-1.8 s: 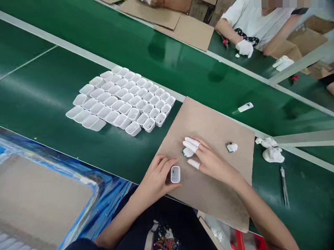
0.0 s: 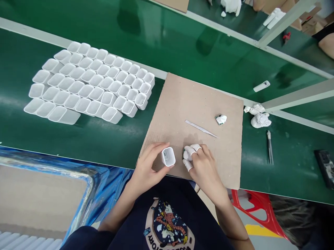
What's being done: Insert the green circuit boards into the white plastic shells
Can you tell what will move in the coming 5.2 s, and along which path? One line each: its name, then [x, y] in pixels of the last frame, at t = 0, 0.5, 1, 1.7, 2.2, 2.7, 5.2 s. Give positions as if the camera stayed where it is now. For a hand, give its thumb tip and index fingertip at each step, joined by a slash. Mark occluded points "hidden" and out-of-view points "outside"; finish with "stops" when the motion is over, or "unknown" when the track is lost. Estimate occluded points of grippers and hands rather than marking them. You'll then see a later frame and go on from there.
white plastic shell: [168, 157] [169, 161] [187, 172] [201, 168] [202, 168] [204, 172] [270, 60]
green circuit board with white part: [187, 155] [197, 166] [184, 176] [182, 166] [185, 166] [188, 167] hidden
left hand: [169, 161]/[170, 146] [172, 165]/[177, 146] [177, 173]/[187, 154] [178, 168]/[186, 151] [179, 166]/[191, 152] [179, 165]/[191, 157] [146, 150]/[152, 147]
right hand: [189, 158]/[184, 153] [197, 172]/[201, 160] [183, 186]/[189, 170] [184, 172]/[193, 146] [185, 167]/[185, 152] [189, 161]/[183, 156] [228, 114]/[218, 117]

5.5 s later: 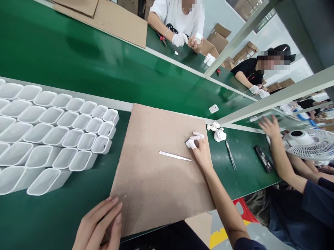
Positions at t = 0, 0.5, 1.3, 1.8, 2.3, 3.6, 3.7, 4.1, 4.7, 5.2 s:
green circuit board with white part: [190, 144] [189, 146] [187, 147] [185, 147] [184, 150] outside outside outside outside outside
white plastic shell: [47, 181] [47, 181] [47, 181] [47, 181] [47, 181] outside outside outside [178, 245] [177, 245]
left hand: [119, 211]/[126, 207] [116, 212]/[124, 209] [118, 213]/[125, 209] [16, 240]/outside [50, 197]/[37, 190] outside/[184, 224] outside/[184, 225] outside/[184, 222] [182, 246]/[185, 217] [183, 248]/[184, 220]
right hand: [189, 141]/[188, 140] [193, 144]/[189, 139] [185, 150]/[186, 139] [185, 146]/[186, 144] [184, 147]/[188, 147] outside outside outside outside outside/[188, 248]

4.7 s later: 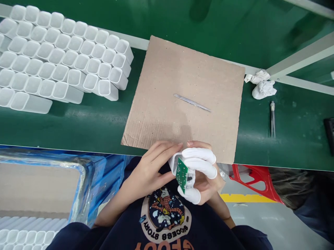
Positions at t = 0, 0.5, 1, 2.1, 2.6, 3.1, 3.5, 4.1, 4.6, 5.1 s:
green circuit board with white part: [184, 175] [179, 171] [176, 166] [177, 173] [174, 161] [176, 157] [173, 154] [175, 155] stops
white plastic shell: [176, 164] [175, 162] [174, 161] [174, 167] [173, 159] [174, 154] [172, 154] [176, 153] [175, 155] [167, 151]
left hand: [180, 167]/[186, 146] [181, 168]/[185, 148] [179, 166]/[184, 148] [181, 172]/[186, 151] [178, 165]/[181, 143] [171, 154]/[182, 142] [176, 156]/[178, 138] [172, 157]/[183, 148] [184, 168]/[179, 139] [176, 159]/[169, 126]
right hand: [182, 183]/[185, 162] [179, 181]/[180, 159] [174, 176]/[177, 154] [175, 183]/[175, 165] [168, 184]/[183, 144] [170, 162]/[178, 137] [185, 157]/[184, 146] [181, 157]/[175, 151] [185, 153]/[179, 149] [173, 166]/[169, 142]

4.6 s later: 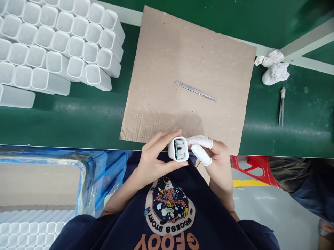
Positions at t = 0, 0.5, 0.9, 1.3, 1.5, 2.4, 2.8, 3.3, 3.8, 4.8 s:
white plastic shell: [179, 149] [173, 147] hidden hidden hidden hidden hidden hidden hidden hidden
white plastic shell: hidden outside outside outside outside [9, 102] [18, 108] [119, 122] [173, 137] [179, 148]
white plastic shell: [14, 96] [14, 96] [14, 96] [14, 96] [14, 96] [36, 101] [36, 97] stops
green circuit board with white part: hidden outside outside outside outside outside [170, 36] [193, 53] [196, 154] [183, 157]
green circuit board with white part: hidden outside outside outside outside [167, 80] stops
left hand: [189, 163]/[183, 132] [180, 153]/[171, 118] [54, 109]/[30, 99] [24, 104]/outside [20, 102]/outside [44, 106]/[3, 95] [39, 104]/[11, 96] [133, 124]/[121, 108] [177, 144]/[179, 119] [181, 153]/[187, 126]
right hand: [190, 147]/[183, 144] [177, 161]/[173, 136] [218, 19]/[229, 10] outside outside [138, 3]/outside [191, 59]/[190, 63] [205, 72]/[191, 79] [193, 172]/[208, 142] [181, 168]/[186, 148]

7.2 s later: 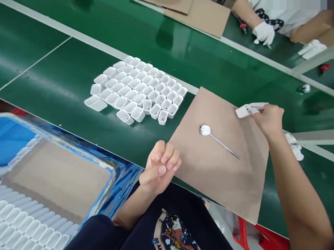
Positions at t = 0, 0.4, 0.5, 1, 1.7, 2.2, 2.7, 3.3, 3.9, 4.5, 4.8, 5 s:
white plastic shell: hidden [247, 96] [243, 98] [275, 110] stops
white plastic shell: [125, 117] [125, 117] [125, 117] [123, 117] [143, 132] [161, 143] [162, 143] [162, 143] [200, 191] [206, 198] [207, 206] [206, 203]
green circuit board with white part: [205, 130] [205, 130] [205, 130] [201, 132] [204, 147] [204, 156] [212, 175] [201, 165] [224, 213] [231, 214] [225, 223] [217, 221]
left hand: [171, 166]/[157, 160] [143, 136]/[132, 141] [133, 129]/[121, 129] [134, 122]/[117, 109] [149, 137]/[142, 126] [165, 147]/[163, 135] [177, 161]/[178, 151] [166, 153]/[161, 132] [197, 192]/[204, 177] [209, 211]/[213, 187] [210, 214]/[215, 193] [209, 215]/[212, 193]

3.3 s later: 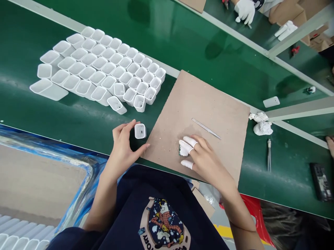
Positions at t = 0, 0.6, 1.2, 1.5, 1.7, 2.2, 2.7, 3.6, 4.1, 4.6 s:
white plastic shell: [140, 131] [178, 172] [185, 178] [185, 185] [184, 183] [183, 186] [182, 184] [184, 188] [187, 189] [185, 174]
green circuit board with white part: [184, 149] [198, 187] [211, 189] [206, 199] [198, 198] [194, 196] [194, 190] [193, 194] [196, 198] [219, 191]
left hand: [147, 142]/[138, 120] [177, 174]/[183, 159] [189, 189]/[191, 167] [190, 191]/[193, 172] [189, 193]/[190, 172] [188, 194]/[190, 174] [188, 193]/[188, 171] [190, 196]/[192, 175] [192, 200]/[195, 178] [191, 188]/[191, 163]
right hand: [182, 158]/[178, 143] [196, 198]/[203, 178] [201, 196]/[214, 179] [196, 207]/[205, 194] [195, 215]/[195, 200] [194, 211]/[190, 203] [186, 201]/[188, 189] [193, 215]/[192, 188] [194, 215]/[201, 187] [200, 209]/[199, 183]

